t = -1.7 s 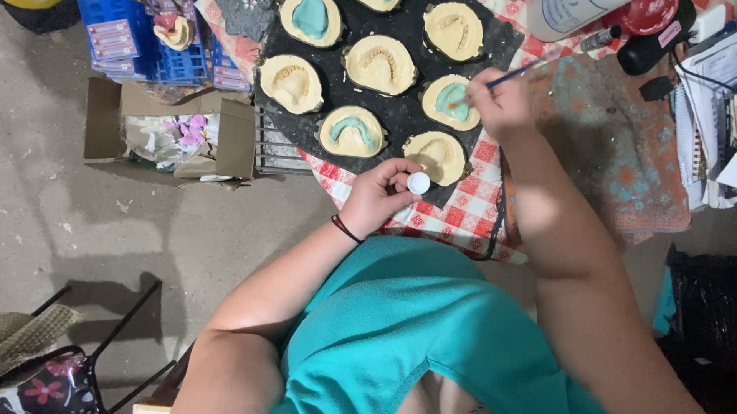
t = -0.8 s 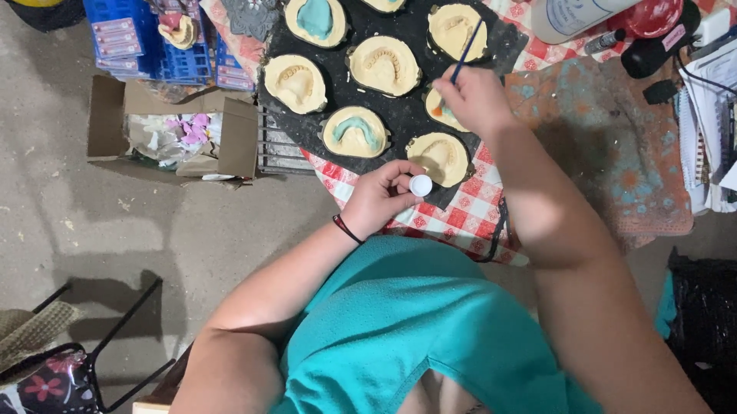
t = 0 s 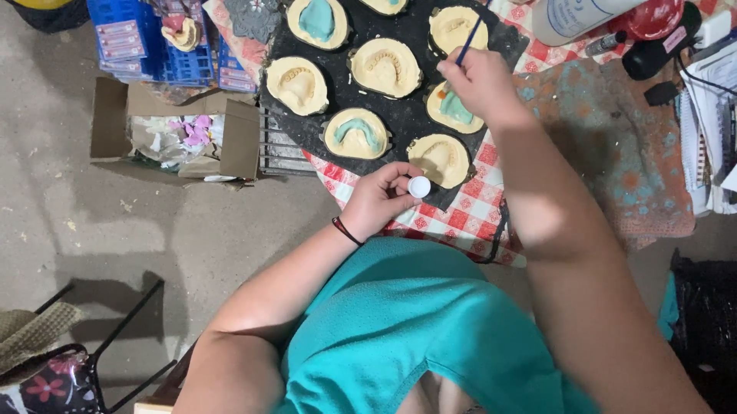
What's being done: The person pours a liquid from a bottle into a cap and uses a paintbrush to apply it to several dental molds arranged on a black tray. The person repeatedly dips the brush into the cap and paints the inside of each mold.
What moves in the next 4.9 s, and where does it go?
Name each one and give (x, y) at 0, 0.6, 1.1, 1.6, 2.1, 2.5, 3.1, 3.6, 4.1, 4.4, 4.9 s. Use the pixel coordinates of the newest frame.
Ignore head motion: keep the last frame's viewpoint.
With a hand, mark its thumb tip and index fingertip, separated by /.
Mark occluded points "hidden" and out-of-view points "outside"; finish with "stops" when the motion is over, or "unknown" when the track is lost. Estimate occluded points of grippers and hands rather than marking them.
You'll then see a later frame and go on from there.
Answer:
blue-handled paintbrush: (463, 54) (506, 60) (516, 109) (518, 97) (522, 108) (499, 114) (526, 120) (537, 144) (488, 214) (539, 149) (511, 71)
right hand: (443, 61)/(445, 72) (482, 65)/(475, 77) (487, 100)/(485, 116) (490, 80)/(486, 85) (490, 88)/(483, 90) (466, 112)/(468, 117) (498, 116)/(492, 129) (500, 129)/(489, 131) (447, 200)/(441, 195) (494, 140)/(484, 145) (492, 73)/(481, 91)

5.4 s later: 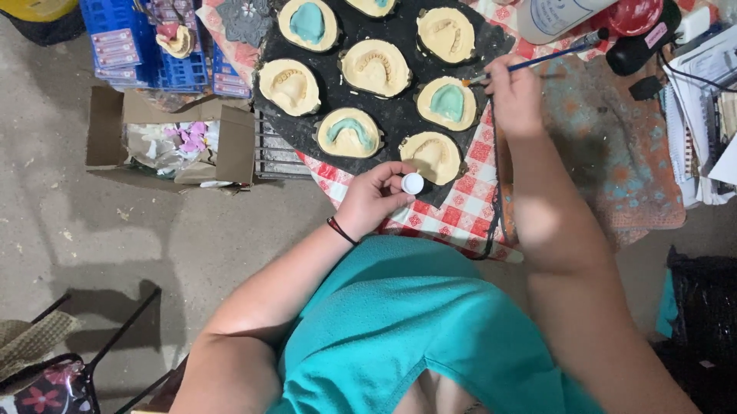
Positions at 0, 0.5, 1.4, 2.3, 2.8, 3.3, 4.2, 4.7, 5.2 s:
blue-handled paintbrush: (523, 66) (512, 94) (447, 58) (495, 53) (482, 90) (472, 107) (528, 157) (600, 27) (597, 2)
small white bottle cap: (412, 183) (413, 184) (405, 183) (409, 185) (412, 188) (416, 190) (412, 193) (384, 213) (397, 213)
translucent plastic bottle with blue lettering: (562, 14) (562, 14) (562, 14) (562, 14) (562, 14) (562, 14) (562, 14) (562, 14) outside
left hand: (413, 199)/(414, 172) (416, 200)/(415, 173) (408, 201)/(408, 171) (411, 201)/(413, 173) (414, 204)/(413, 176) (418, 207)/(417, 180) (414, 211)/(414, 182) (397, 228)/(381, 207) (404, 229)/(397, 207)
right hand: (498, 63)/(486, 71) (486, 96)/(478, 109) (436, 68)/(433, 84) (473, 59)/(468, 64) (465, 106)/(460, 104) (447, 112)/(440, 109) (506, 137)/(496, 129) (570, 7)/outside outside

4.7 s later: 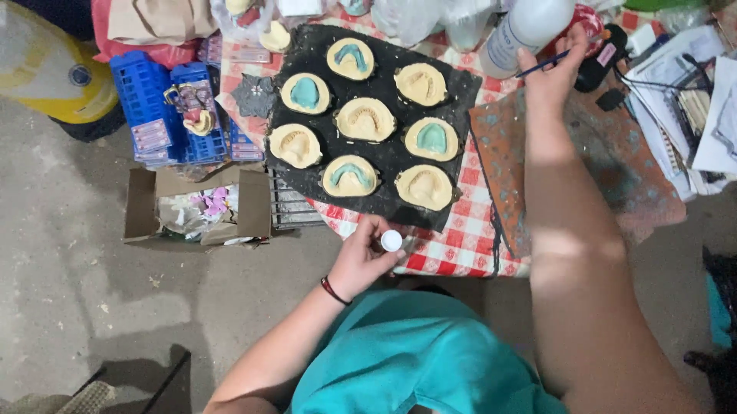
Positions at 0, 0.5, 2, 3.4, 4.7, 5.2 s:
blue-handled paintbrush: (555, 59) (547, 40) (515, 220) (427, 295) (561, 53) (526, 122)
small white bottle cap: (390, 240) (401, 239) (357, 270) (310, 306) (329, 235) (339, 226)
translucent plastic bottle with blue lettering: (524, 30) (544, 16) (365, 314) (361, 286) (544, 36) (534, 55)
left hand: (404, 253)/(387, 236) (409, 252)/(401, 233) (361, 288)/(359, 248) (309, 322)/(312, 291) (335, 248)/(325, 224) (345, 238)/(339, 212)
right hand: (525, 48)/(577, 24) (507, 30)/(571, 5) (448, 208)/(467, 215) (358, 304)/(389, 280) (523, 43)/(582, 15) (504, 107)/(503, 109)

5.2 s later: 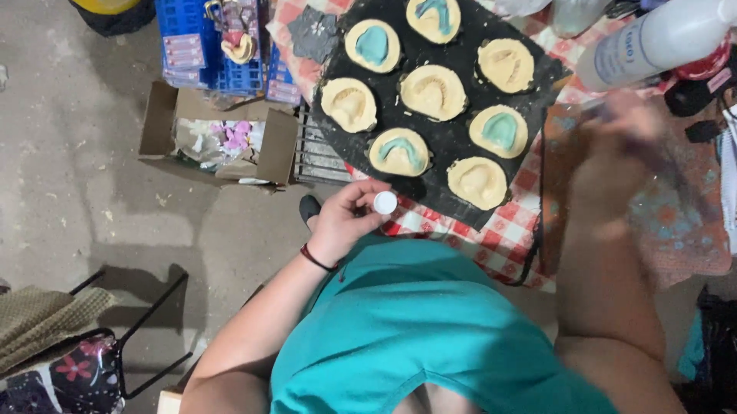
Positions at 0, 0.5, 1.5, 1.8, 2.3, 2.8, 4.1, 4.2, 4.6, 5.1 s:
blue-handled paintbrush: (628, 138) (441, 242) (429, 135) (429, 126) (445, 145) (459, 142) (444, 132) (440, 137) (426, 147) (417, 162)
small white bottle cap: (385, 202) (386, 201) (386, 216) (387, 217) (391, 216) (391, 210) (387, 206) (387, 209) (391, 211) (390, 215)
left hand: (387, 216)/(387, 188) (389, 214)/(387, 185) (388, 227)/(390, 203) (387, 230)/(392, 207) (393, 228)/(395, 204) (393, 224)/(395, 198) (392, 221)/(391, 195) (391, 222)/(390, 197) (393, 226)/(392, 200) (391, 228)/(393, 203)
right hand: (609, 114)/(604, 116) (411, 226)/(401, 220) (407, 143)/(401, 140) (410, 137)/(402, 139) (424, 141)/(421, 145) (436, 137)/(433, 143) (419, 137)/(416, 138) (414, 156)/(414, 155) (405, 149)/(403, 150) (391, 164)/(391, 164)

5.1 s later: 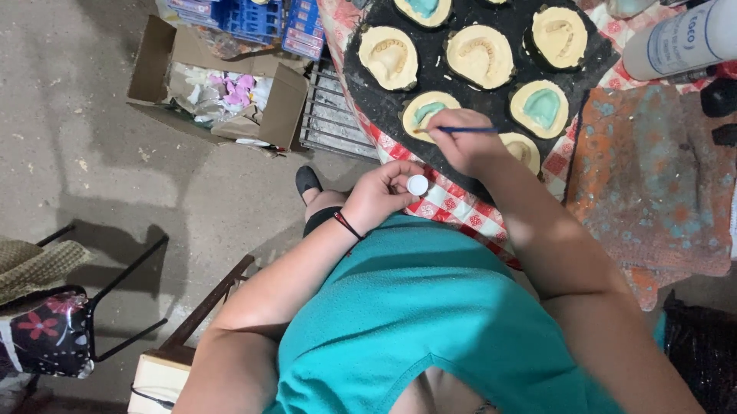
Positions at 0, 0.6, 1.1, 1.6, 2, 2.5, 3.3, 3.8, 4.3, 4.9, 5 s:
blue-handled paintbrush: (456, 130) (415, 91) (446, 60) (469, 101) (488, 115) (480, 183) (445, 87) (466, 93) (474, 91) (500, 109) (478, 115)
small white bottle cap: (417, 185) (413, 186) (413, 186) (417, 182) (414, 171) (421, 159) (415, 168) (418, 172) stops
left hand: (417, 199)/(422, 173) (413, 199)/(418, 173) (412, 200)/(419, 176) (418, 197)/(421, 169) (418, 187)/(418, 158) (426, 176)/(423, 146) (416, 183)/(417, 156) (418, 187)/(420, 159) (419, 192)/(422, 164) stops
right hand: (428, 129)/(426, 129) (410, 110)/(410, 111) (424, 76)/(424, 84) (449, 104)/(444, 103) (458, 114)/(452, 111) (444, 173)/(438, 171) (433, 102)/(440, 108) (440, 104)/(442, 117) (447, 92)/(444, 104) (466, 109)/(467, 124) (453, 120)/(457, 132)

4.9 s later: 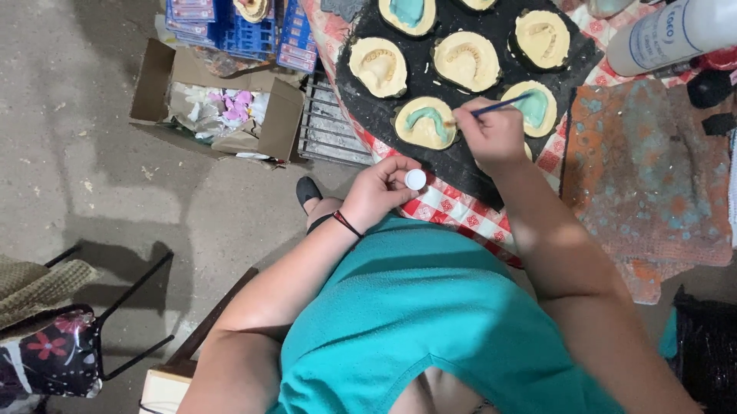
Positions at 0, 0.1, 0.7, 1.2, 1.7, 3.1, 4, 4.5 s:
blue-handled paintbrush: (488, 109) (467, 116) (479, 75) (483, 96) (472, 126) (482, 132) (476, 200) (456, 86)
right hand: (455, 111)/(458, 125) (443, 122)/(449, 134) (455, 88)/(457, 102) (449, 89)/(444, 93) (445, 116)/(445, 122) (462, 118)/(455, 121) (440, 185)/(433, 185) (436, 102)/(434, 101)

